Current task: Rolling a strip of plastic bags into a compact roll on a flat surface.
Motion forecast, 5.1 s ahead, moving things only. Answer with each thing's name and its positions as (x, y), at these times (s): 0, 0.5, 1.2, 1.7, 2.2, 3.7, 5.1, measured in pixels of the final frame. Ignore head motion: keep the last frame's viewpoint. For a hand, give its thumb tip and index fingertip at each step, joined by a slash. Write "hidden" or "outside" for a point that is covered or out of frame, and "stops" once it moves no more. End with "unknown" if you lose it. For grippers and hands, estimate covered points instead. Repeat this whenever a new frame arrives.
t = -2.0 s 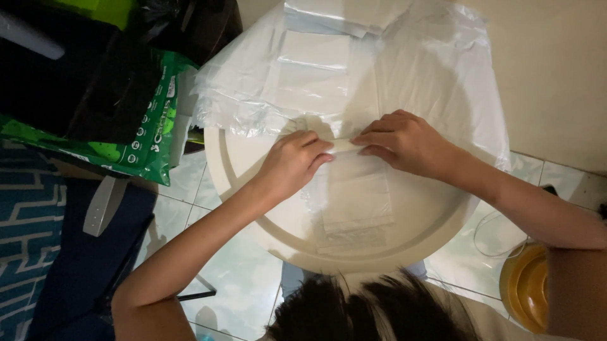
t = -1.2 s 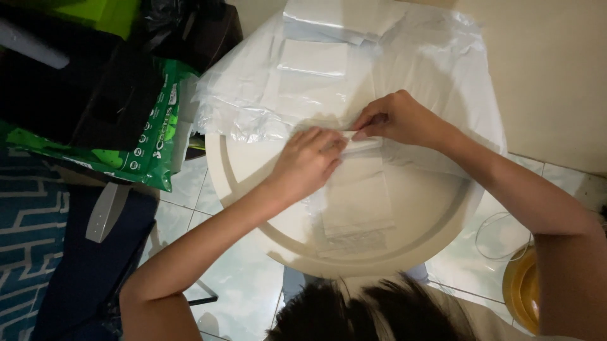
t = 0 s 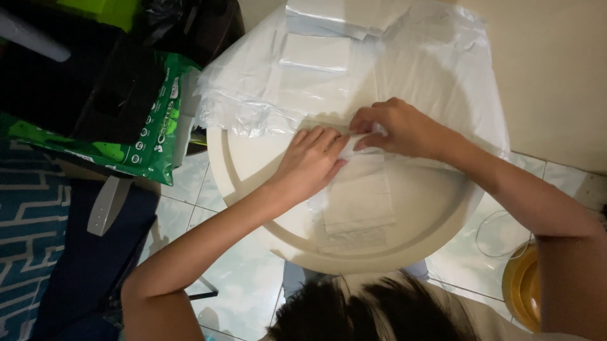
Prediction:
roll of plastic bags: (352, 145) (356, 142) (358, 139) (359, 142) (354, 138) (361, 147) (352, 119)
left hand: (342, 160)/(347, 140) (345, 151)/(347, 135) (345, 128)/(362, 128) (371, 124)/(356, 117) (365, 127)/(362, 113) (376, 118)/(376, 126) (368, 88)/(361, 76)
right hand: (357, 149)/(356, 133) (361, 136)/(355, 116) (357, 149)/(372, 149) (360, 151)/(373, 148) (358, 163)/(370, 159) (371, 150)/(393, 90) (381, 84)/(371, 110)

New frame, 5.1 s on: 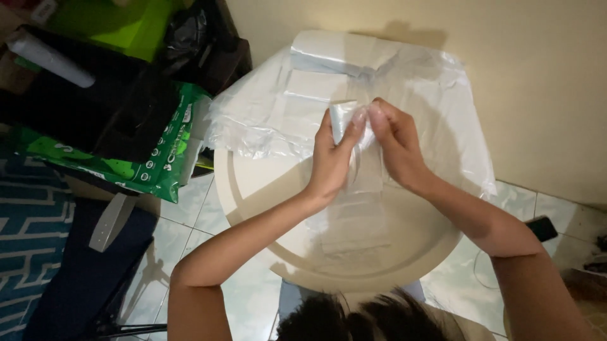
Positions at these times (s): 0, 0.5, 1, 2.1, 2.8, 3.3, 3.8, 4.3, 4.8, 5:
roll of plastic bags: (349, 140) (342, 131) (342, 130) (365, 126) (366, 136) (360, 146) (361, 148) (360, 145) (368, 193) (367, 191)
left hand: (363, 113)/(357, 104) (349, 100)/(345, 88) (355, 100)/(351, 84) (372, 150)/(355, 122) (372, 151)/(355, 136) (373, 167)/(358, 147) (366, 165)/(353, 138) (349, 151)/(346, 138) (356, 179)/(345, 180) (341, 182)/(343, 169)
right hand: (375, 110)/(366, 133) (372, 104)/(365, 136) (354, 128)/(371, 116) (388, 132)/(377, 102) (390, 157)/(369, 120) (388, 147)/(366, 127) (385, 152)/(378, 140) (382, 148)/(375, 135) (372, 190)/(357, 191) (368, 192)/(358, 190)

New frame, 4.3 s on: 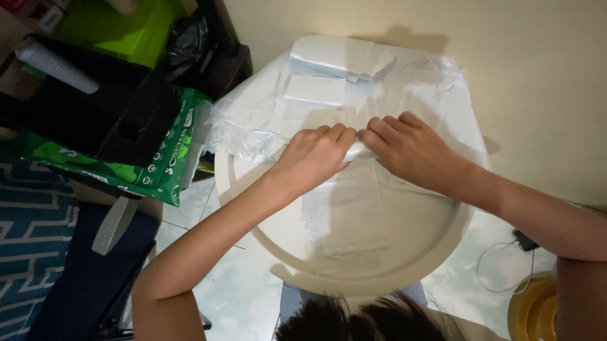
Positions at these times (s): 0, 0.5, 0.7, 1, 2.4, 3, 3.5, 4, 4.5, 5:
roll of plastic bags: (357, 151) (364, 198) (364, 195) (377, 193) (391, 206) (394, 211) (396, 215) (390, 195) (394, 175) (378, 151)
flat strip of translucent plastic bags: (337, 185) (337, 185) (337, 185) (337, 185) (340, 164) (344, 162) (338, 146) (336, 147) (336, 147) (339, 163)
left hand: (345, 156)/(342, 143) (352, 184)/(341, 185) (338, 187)/(340, 174) (313, 155)/(313, 134) (328, 142)/(335, 110) (357, 119)/(352, 105) (343, 59)/(346, 38) (342, 146)/(338, 125) (313, 183)/(296, 153) (329, 165)/(320, 165)
right hand: (378, 153)/(370, 140) (369, 195)/(354, 196) (365, 196)/(355, 195) (382, 199)/(374, 195) (398, 212)/(388, 206) (400, 218)/(390, 211) (402, 220)/(392, 217) (395, 208)/(387, 194) (400, 181)/(395, 174) (383, 150)/(376, 154)

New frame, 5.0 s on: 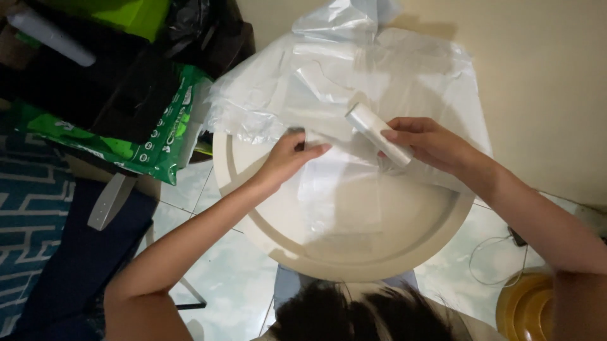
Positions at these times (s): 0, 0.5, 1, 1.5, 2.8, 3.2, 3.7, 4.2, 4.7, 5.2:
roll of plastic bags: (378, 135) (389, 106) (361, 137) (348, 160) (347, 164) (347, 162) (347, 163) (346, 162) (347, 163) (347, 168)
flat strip of translucent plastic bags: (338, 147) (331, 115) (338, 99) (343, 106) (339, 111) stops
left hand: (328, 149)/(319, 149) (337, 109)/(328, 94) (330, 77)/(316, 64) (337, 83)/(335, 68) (338, 184)/(339, 168) (340, 176)/(340, 165) (332, 179)/(333, 159) (329, 175)/(328, 161) (329, 174)/(330, 160) (328, 178)/(329, 167)
right hand: (383, 135)/(376, 139) (398, 117)/(396, 111) (365, 147)/(365, 137) (350, 163)/(350, 153) (349, 164)/(346, 157) (350, 163)/(347, 156) (347, 165)/(344, 155) (351, 162)/(349, 148) (369, 176)/(366, 155) (373, 176)/(364, 160)

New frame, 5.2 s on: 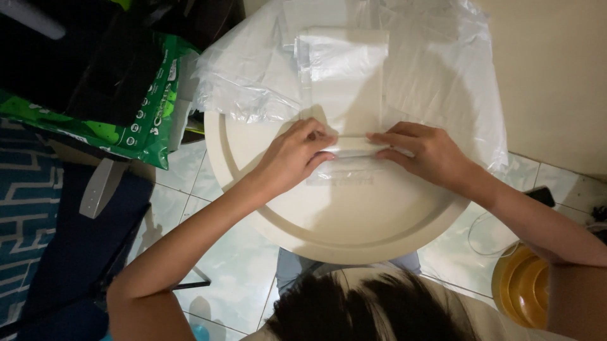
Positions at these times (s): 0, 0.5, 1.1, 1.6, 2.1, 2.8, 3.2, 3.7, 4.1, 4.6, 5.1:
roll of plastic bags: (352, 145) (350, 153) (347, 155) (348, 157) (352, 163) (350, 160) (348, 156) (352, 158) (356, 161) (352, 162) (350, 158)
flat strip of translucent plastic bags: (344, 87) (347, 96) (345, 98) (346, 99) stops
left hand: (332, 156)/(332, 144) (330, 157)/(332, 146) (332, 154)/(330, 148) (341, 169)/(343, 156) (343, 175)/(343, 163) (343, 166)/(331, 154) (340, 162)/(318, 145) (349, 170)/(354, 155) (347, 175)/(352, 158) (342, 174)/(342, 157) (340, 164)/(333, 144)
right hand: (380, 153)/(371, 136) (380, 156)/(373, 144) (357, 167)/(357, 163) (362, 164)/(355, 150) (367, 174)/(366, 159) (369, 160)/(370, 153) (369, 160)/(368, 147) (376, 158)/(377, 140) (372, 171)/(371, 161) (374, 166)/(374, 159) (377, 157)/(366, 146)

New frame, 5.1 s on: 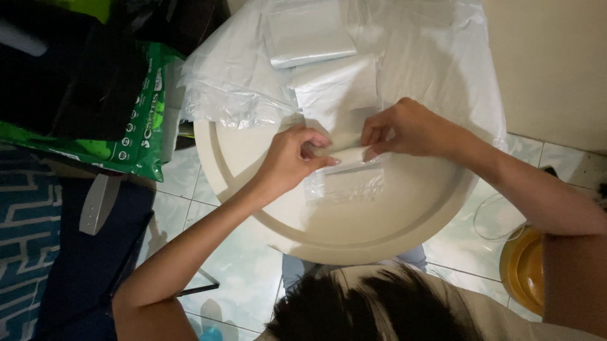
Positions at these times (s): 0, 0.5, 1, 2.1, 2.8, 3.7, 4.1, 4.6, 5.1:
roll of plastic bags: (346, 158) (347, 162) (349, 158) (345, 150) (344, 154) (357, 156) (361, 158) (356, 160) (352, 160)
left hand: (336, 165)/(327, 145) (343, 168)/(346, 152) (322, 130)/(347, 115) (344, 147)/(334, 144) (321, 128)/(341, 129) (351, 176)/(342, 152) (351, 173)/(340, 160) (351, 175)/(338, 160) (342, 172)/(346, 164)
right hand: (373, 155)/(361, 145) (361, 160)/(354, 147) (355, 161)/(351, 147) (358, 156)/(353, 137) (353, 159)/(351, 148) (378, 162)/(355, 125) (382, 173)/(363, 124) (373, 168)/(367, 162) (369, 163)/(360, 157)

